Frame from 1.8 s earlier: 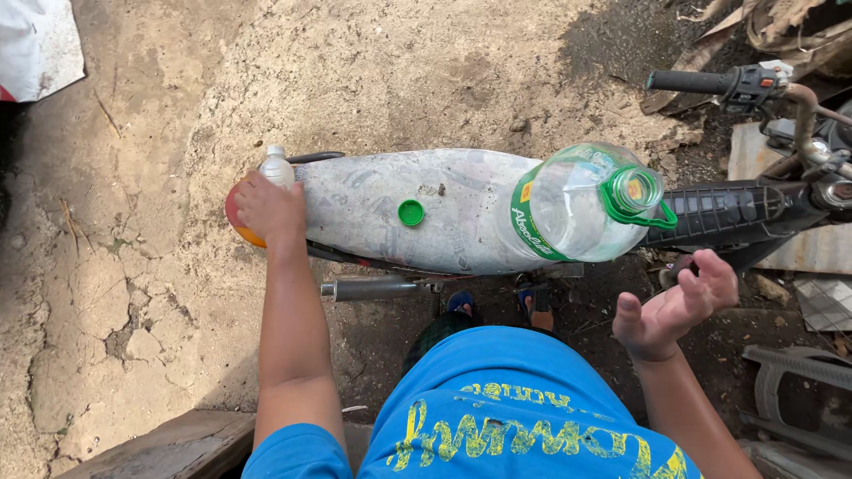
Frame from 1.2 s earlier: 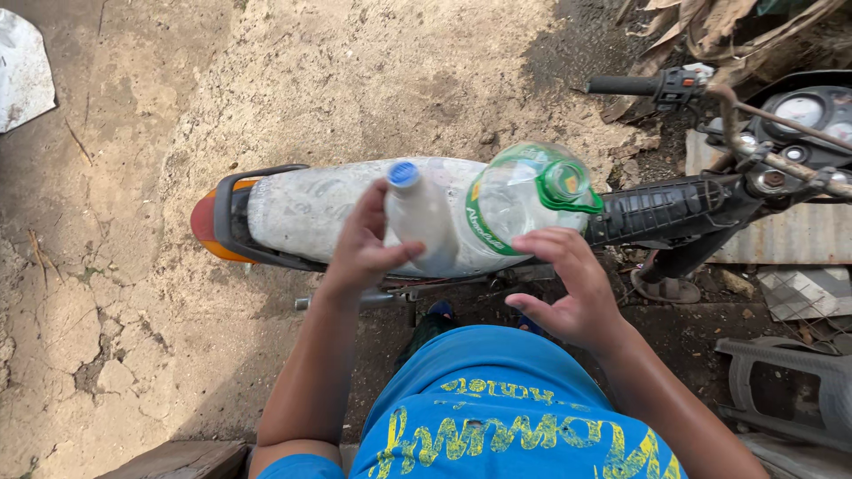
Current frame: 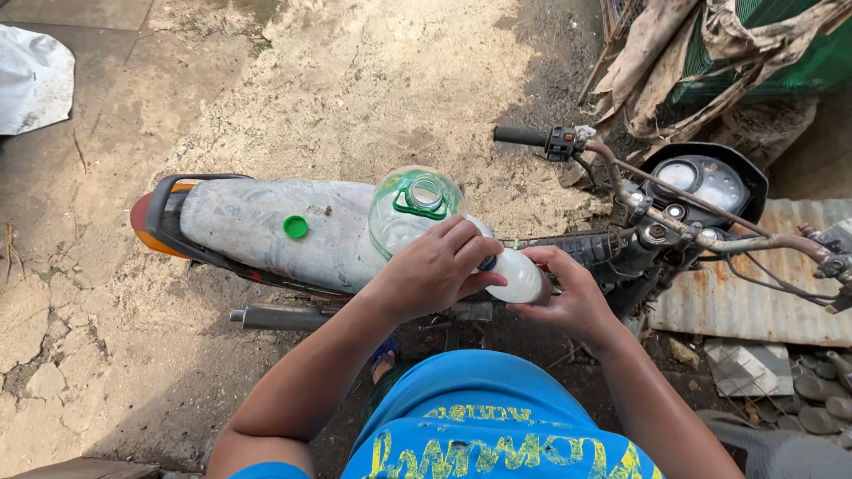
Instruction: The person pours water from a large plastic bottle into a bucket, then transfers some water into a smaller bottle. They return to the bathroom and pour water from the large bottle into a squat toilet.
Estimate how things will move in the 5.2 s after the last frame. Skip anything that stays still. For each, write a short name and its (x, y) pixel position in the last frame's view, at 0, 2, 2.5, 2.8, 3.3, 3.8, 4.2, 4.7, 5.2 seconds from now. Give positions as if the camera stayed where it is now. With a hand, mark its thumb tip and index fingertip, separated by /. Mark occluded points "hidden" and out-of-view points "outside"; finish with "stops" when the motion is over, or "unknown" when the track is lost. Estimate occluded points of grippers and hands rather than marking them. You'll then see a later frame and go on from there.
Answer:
small whitish plastic bottle: (514, 275) hidden hidden hidden (495, 212) (475, 203) (477, 204) (484, 196) (478, 183)
small blue and white cap: (487, 262) hidden hidden hidden (455, 185) (430, 180) (409, 183) (385, 187) (386, 190)
left hand: (501, 284)/(495, 250) (585, 177)/(666, 101) unknown
right hand: (515, 308)/(523, 257) (484, 260)/(508, 219) (496, 264)/(518, 226) (501, 259)/(523, 222) (487, 240)/(520, 194) (485, 238)/(508, 192) (482, 233)/(505, 192) (508, 225)/(512, 181) (513, 211)/(496, 166)

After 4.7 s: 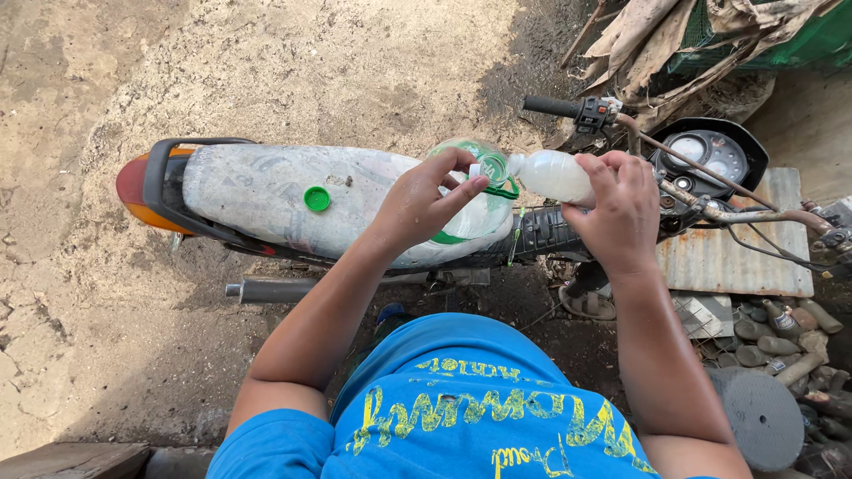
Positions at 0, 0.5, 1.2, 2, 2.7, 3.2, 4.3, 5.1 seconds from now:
small whitish plastic bottle: (556, 177) (559, 164) (548, 151) (562, 169) (579, 173) (586, 187) (568, 195) (559, 203)
large clear bottle with green label: (473, 197) (473, 197) (473, 197) (473, 197) (459, 182) (472, 193) (465, 211) (465, 211)
small blue and white cap: (475, 170) (471, 172) (472, 169) (470, 164) (451, 105) (471, 139) (524, 162) (520, 168)
left hand: (485, 182)/(476, 170) (479, 183)/(472, 169) (481, 178)/(473, 168) (478, 173)/(470, 167) (462, 108)/(455, 119) (486, 148)/(465, 145) (541, 179)/(515, 165) (520, 193)/(537, 161)
right hand: (566, 204)/(582, 161) (577, 191)/(571, 146) (577, 166)/(554, 130) (569, 197)/(577, 152) (571, 197)/(592, 162) (577, 211)/(596, 176) (553, 219)/(585, 177) (540, 227)/(577, 186)

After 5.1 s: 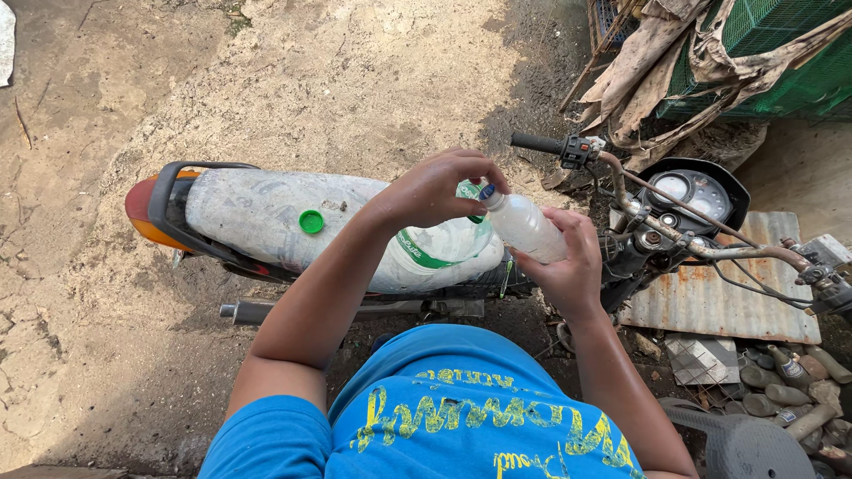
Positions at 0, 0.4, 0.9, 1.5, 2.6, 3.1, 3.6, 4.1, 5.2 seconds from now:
small whitish plastic bottle: (527, 229) (526, 224) (522, 220) (513, 224) (506, 243) (485, 238) (287, 171) (182, 183) (183, 183)
large clear bottle with green label: (446, 236) (446, 236) (446, 236) (446, 236) (446, 236) (446, 236) (446, 236) (446, 236) (442, 217)
green bottle cap: (311, 222) (311, 222) (311, 222) (311, 222) (311, 222) (311, 222) (311, 222) (311, 222) (372, 169)
small blue and white cap: (489, 194) hidden hidden hidden hidden hidden (224, 141) (170, 212) (167, 218)
left hand: (488, 218)/(504, 188) (503, 183)/(484, 181) (499, 187)/(487, 189) (508, 185)/(481, 180) (504, 173)/(488, 178) (477, 159)/(467, 168) (265, 141)/(246, 153) (169, 215)/(169, 230) (380, 182)/(362, 156)
right hand: (512, 253)/(545, 214) (517, 250)/(547, 209) (513, 249)/(540, 207) (512, 255)/(530, 208) (518, 266)/(516, 223) (502, 260)/(502, 219) (412, 234)/(417, 186) (474, 235)/(478, 231) (439, 219)/(481, 176)

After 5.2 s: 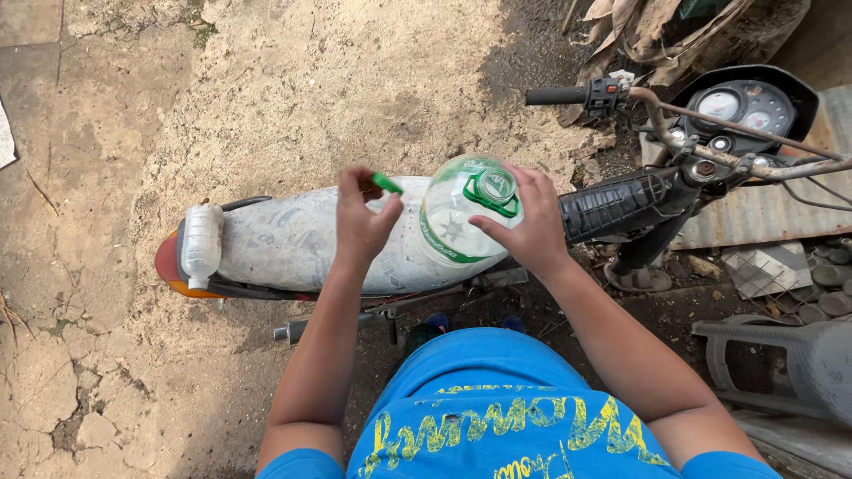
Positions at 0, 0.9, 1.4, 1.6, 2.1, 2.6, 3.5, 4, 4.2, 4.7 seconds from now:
large clear bottle with green label: (470, 210) (470, 226) (471, 224) (478, 223) (475, 224) (474, 225) (493, 211) (528, 168) (524, 188) (530, 181)
green bottle cap: (386, 184) hidden hidden hidden hidden hidden (536, 167) (603, 107) (608, 115) (638, 137)
left hand: (398, 195)/(372, 173) (503, 175)/(507, 166) (503, 186)/(510, 175) (510, 170)/(488, 147) (495, 187)/(490, 176) (507, 192)/(501, 162) (357, 239)/(345, 221) (388, 242)/(379, 228) (423, 245)/(412, 232) (404, 221)/(401, 216)
right hand: (471, 224)/(506, 165) (479, 215)/(505, 168) (482, 201)/(506, 169) (486, 191)/(504, 161) (490, 198)/(498, 162) (485, 207)/(502, 164) (512, 185)/(509, 158) (565, 126)/(568, 102) (583, 127)/(579, 104) (621, 136)/(619, 113)

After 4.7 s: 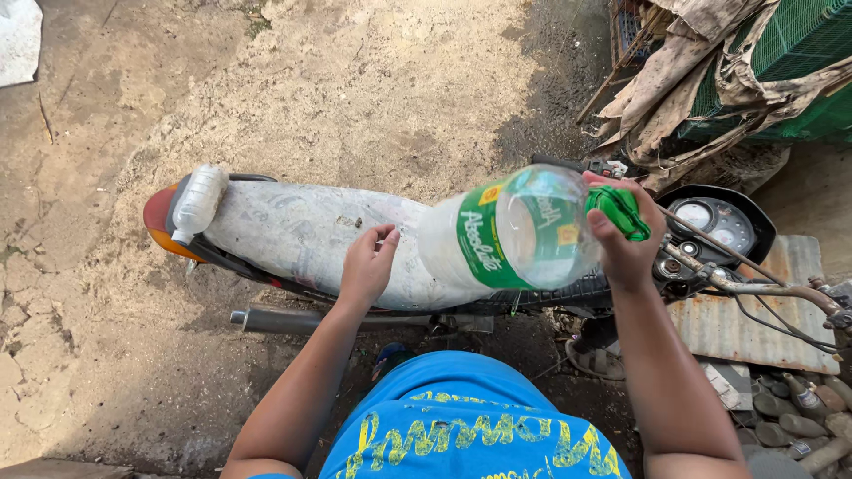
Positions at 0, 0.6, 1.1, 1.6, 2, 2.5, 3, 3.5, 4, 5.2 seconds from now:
large clear bottle with green label: (516, 232) (502, 251) (511, 240) (506, 247) (511, 238) (517, 251) (509, 255) (503, 245) (494, 237) (587, 318)
green bottle cap: (615, 210) (531, 233) (543, 203) (519, 210) (536, 210) (540, 201) (536, 212) (532, 206) (531, 208) (617, 320)
left hand: (394, 233)/(392, 229) (500, 301)/(463, 204) (513, 297)/(486, 199) (513, 296)/(470, 208) (513, 285)/(485, 201) (516, 296)/(494, 197) (506, 304)/(488, 207) (497, 296)/(484, 198) (490, 283)/(482, 194) (539, 352)/(594, 283)
right hand: (601, 206)/(605, 189) (512, 229)/(526, 201) (512, 212)/(528, 185) (497, 218)/(510, 188) (505, 219)/(523, 187) (514, 210)/(534, 184) (508, 217)/(524, 194) (504, 207)/(522, 188) (505, 208)/(519, 186) (588, 306)/(620, 300)

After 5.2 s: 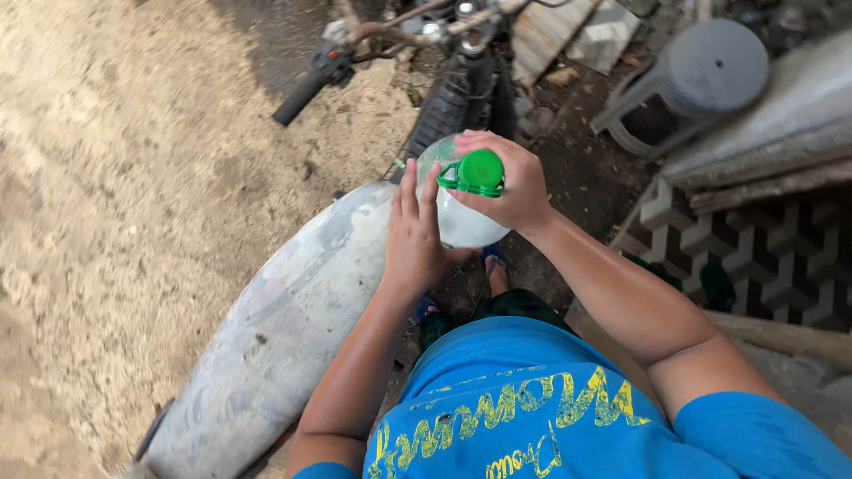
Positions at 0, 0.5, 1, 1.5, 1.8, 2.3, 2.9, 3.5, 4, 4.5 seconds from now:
large clear bottle with green label: (463, 197) (718, 149) outside outside outside outside outside outside outside outside
green bottle cap: (481, 169) (764, 112) outside outside outside outside outside outside outside outside
left hand: (472, 251)/(433, 168) (671, 205)/(716, 94) outside outside outside outside outside outside outside outside
right hand: (452, 192)/(462, 157) (726, 114)/(760, 90) outside outside outside outside outside outside outside outside

